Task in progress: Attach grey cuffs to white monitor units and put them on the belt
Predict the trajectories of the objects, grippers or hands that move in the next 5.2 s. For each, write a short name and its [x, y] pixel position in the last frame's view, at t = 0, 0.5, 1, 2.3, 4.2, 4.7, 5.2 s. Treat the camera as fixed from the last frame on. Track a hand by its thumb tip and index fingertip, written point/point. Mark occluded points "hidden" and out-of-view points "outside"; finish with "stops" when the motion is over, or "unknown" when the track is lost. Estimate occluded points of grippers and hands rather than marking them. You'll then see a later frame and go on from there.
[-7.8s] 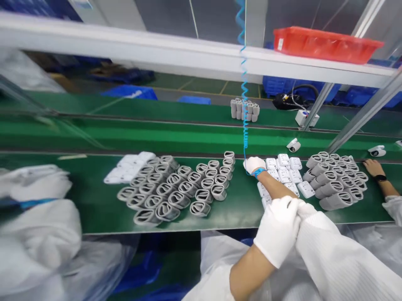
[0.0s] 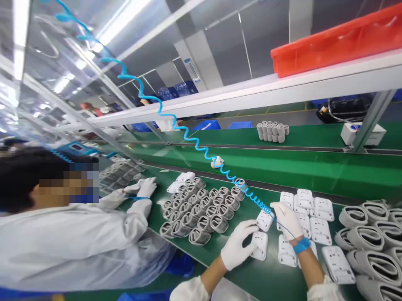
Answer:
grey rolled cuff: [241, 186] [241, 185] [252, 206] [273, 193] [283, 200] [278, 203] [270, 206]
grey rolled cuff: [237, 194] hidden hidden [251, 191] stops
white monitor unit: [264, 220] [264, 220] [264, 220] [264, 220] [271, 205] [268, 205] [256, 203]
left hand: [252, 244]/[259, 231] [242, 192]/[240, 179] [246, 199]/[256, 196] [255, 198]/[255, 183] [269, 210]/[270, 202] [263, 203]/[263, 195] [253, 198]/[260, 191]
right hand: [276, 207]/[269, 206] [275, 208]/[272, 206] [251, 211]/[251, 192] [272, 186]/[279, 179] [279, 199]/[283, 189] [276, 201]/[278, 193] [266, 206]/[271, 200]

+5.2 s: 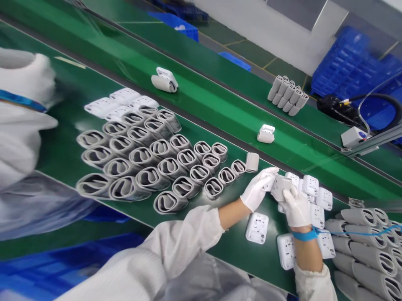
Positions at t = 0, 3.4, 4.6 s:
grey rolled cuff: [281, 188] [275, 200] [280, 197]
white monitor unit: [270, 182] [278, 188] [283, 187]
right hand: [282, 189]/[280, 180] [279, 199]/[278, 180] [281, 202]/[282, 180]

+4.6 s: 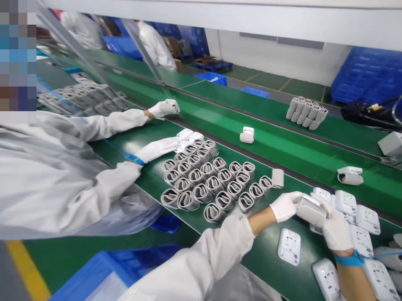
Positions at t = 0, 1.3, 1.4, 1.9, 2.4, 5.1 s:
grey rolled cuff: [311, 212] [307, 211] [308, 212] [305, 201] [316, 201] [369, 196]
grey rolled cuff: [278, 178] [278, 178] [278, 178] [278, 178] [278, 178] [313, 200]
white monitor unit: [313, 201] [309, 200] [310, 201] [301, 214] [310, 207] [368, 187]
left hand: [308, 212]/[310, 201] [310, 207]/[307, 199] [311, 208]/[308, 199] [308, 202]/[306, 192] [319, 226]/[314, 186] [288, 264]/[303, 229]
right hand: [312, 218]/[310, 194] [311, 214]/[308, 194] [310, 213]/[308, 195] [314, 205]/[311, 193] [316, 210]/[312, 199] [304, 204]/[316, 180]

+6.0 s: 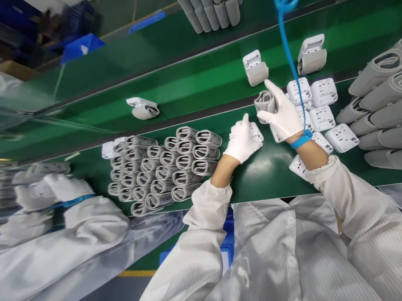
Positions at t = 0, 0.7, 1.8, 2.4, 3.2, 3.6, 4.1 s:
grey rolled cuff: [266, 103] [243, 113] [241, 118] [247, 117] [241, 120] stops
white monitor unit: [254, 134] [248, 125] [248, 127] [239, 123] [228, 125] [222, 126] [220, 128]
left hand: [258, 145]/[246, 114] [259, 134]/[248, 110] [254, 137]/[253, 110] [251, 125]/[246, 105] unknown
right hand: [257, 112]/[262, 80] [255, 105]/[254, 95] [248, 126]/[250, 107] [249, 118]/[251, 100] [247, 121]/[250, 103] [246, 123]/[248, 107] [245, 125]/[250, 106]

